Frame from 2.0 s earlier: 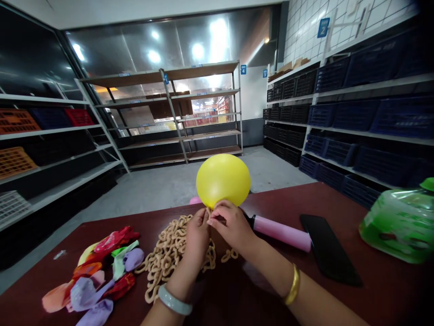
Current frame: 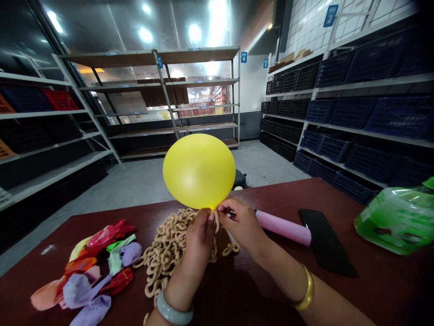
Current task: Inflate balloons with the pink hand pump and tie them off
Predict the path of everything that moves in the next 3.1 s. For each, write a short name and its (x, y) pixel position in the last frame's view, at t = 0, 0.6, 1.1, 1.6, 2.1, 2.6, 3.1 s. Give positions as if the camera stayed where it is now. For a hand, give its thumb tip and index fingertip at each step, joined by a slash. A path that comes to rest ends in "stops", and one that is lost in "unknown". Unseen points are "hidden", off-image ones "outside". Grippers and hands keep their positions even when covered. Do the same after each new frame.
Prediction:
yellow balloon: (199, 172) (197, 169) (194, 179) (193, 170) (194, 170) (196, 178) (207, 179)
tan plastic ring clip: (216, 220) (213, 219) (214, 221) (214, 221) (213, 219) (226, 216) (217, 211)
left hand: (213, 216)/(217, 220) (212, 217)/(215, 220) (214, 218)/(218, 221) (214, 219)/(216, 223) (210, 214)/(214, 219) (224, 217)/(227, 227) (215, 212)/(219, 214)
right hand: (221, 213)/(219, 214) (216, 215)/(215, 219) (216, 216)/(214, 214) (217, 216)/(218, 219) (220, 207)/(217, 211) (227, 201)/(226, 206) (218, 203)/(218, 210)

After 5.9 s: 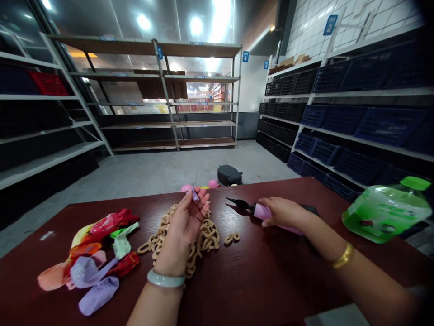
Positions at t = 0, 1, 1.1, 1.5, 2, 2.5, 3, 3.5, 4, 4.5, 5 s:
lilac balloon: (195, 196) (183, 198) (185, 197) (192, 198) (185, 193) (191, 199) (190, 198) (137, 193) (176, 187) (178, 186) (181, 190)
left hand: (194, 192)/(199, 189) (190, 192)/(192, 190) (193, 192)/(194, 190) (203, 194)/(203, 194) (198, 193)/(192, 185) (208, 196)/(203, 190) (202, 195)/(204, 195) (161, 190)/(165, 193) (199, 193)/(203, 191) (194, 192)/(201, 193) (201, 194)/(203, 196)

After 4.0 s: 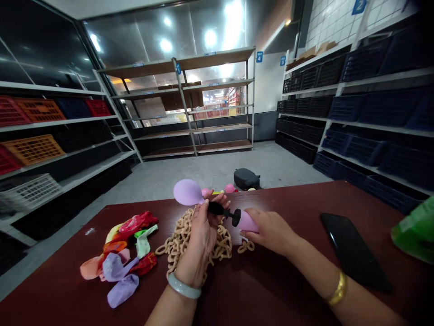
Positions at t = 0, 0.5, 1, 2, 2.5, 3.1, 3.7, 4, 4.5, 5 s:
lilac balloon: (188, 192) (189, 191) (192, 195) (187, 196) (153, 195) (176, 202) (142, 199) (151, 203) (179, 204) (135, 203)
left hand: (210, 199)/(213, 197) (204, 197)/(211, 198) (211, 200)/(214, 202) (209, 201)/(210, 206) (182, 194)/(183, 200) (204, 201)/(205, 207) (173, 194)/(177, 200) (179, 197)/(182, 203) (212, 205)/(212, 211) (171, 195)/(176, 201)

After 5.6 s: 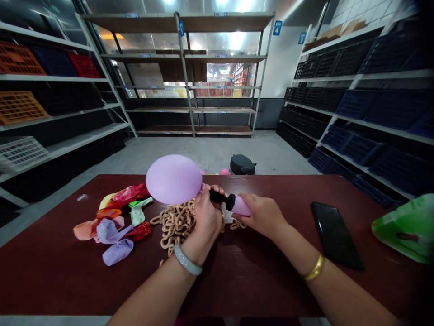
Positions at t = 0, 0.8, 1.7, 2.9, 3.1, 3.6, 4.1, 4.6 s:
lilac balloon: (174, 179) (138, 175) (120, 171) (98, 169) (117, 175) (161, 180) (99, 166) (154, 173)
left hand: (211, 184)/(211, 189) (178, 173)/(182, 179) (166, 169)/(172, 175) (159, 168)/(164, 173) (170, 171)/(174, 177) (209, 182)/(211, 188) (163, 167)/(167, 174) (203, 180)/(204, 185)
right hand: (236, 214)/(238, 197) (243, 210)/(245, 193) (241, 212)/(242, 195) (236, 214)/(239, 197) stops

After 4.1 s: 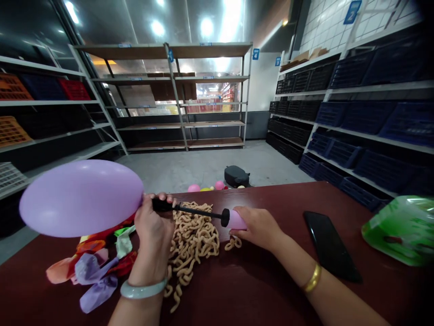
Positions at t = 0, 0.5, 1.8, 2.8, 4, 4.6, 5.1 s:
lilac balloon: (82, 197) (142, 198) (144, 197) (146, 205) (140, 203) (76, 211) (125, 207)
left hand: (152, 191)/(156, 197) (194, 200)/(195, 205) (199, 201)/(202, 207) (198, 202)/(200, 207) (200, 203)/(203, 208) (144, 194)/(151, 201) (193, 201)/(194, 207)

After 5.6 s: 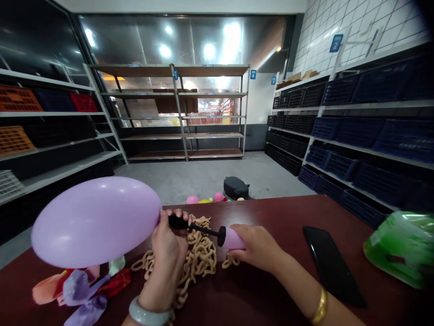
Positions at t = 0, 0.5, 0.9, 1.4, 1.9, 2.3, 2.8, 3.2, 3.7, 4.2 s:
lilac balloon: (97, 222) (104, 222) (136, 218) (74, 225) (124, 213) (138, 207) (65, 225) (117, 213) (136, 204) (68, 219)
left hand: (167, 208)/(172, 215) (167, 209)/(171, 217) (200, 218)/(203, 222) (152, 207)/(158, 212) (185, 212)/(188, 219) (194, 214)/(196, 221) (150, 205)/(155, 211) (181, 211)/(183, 217) (189, 213)/(192, 220) (149, 205)/(154, 212)
right hand: (230, 254)/(229, 232) (237, 248)/(236, 229) (230, 254)/(233, 234) (233, 252)/(233, 231) (233, 252)/(234, 232) (226, 257)/(227, 234) (234, 250)/(231, 228) (233, 249)/(233, 229) (225, 256)/(227, 235) (233, 252)/(233, 230)

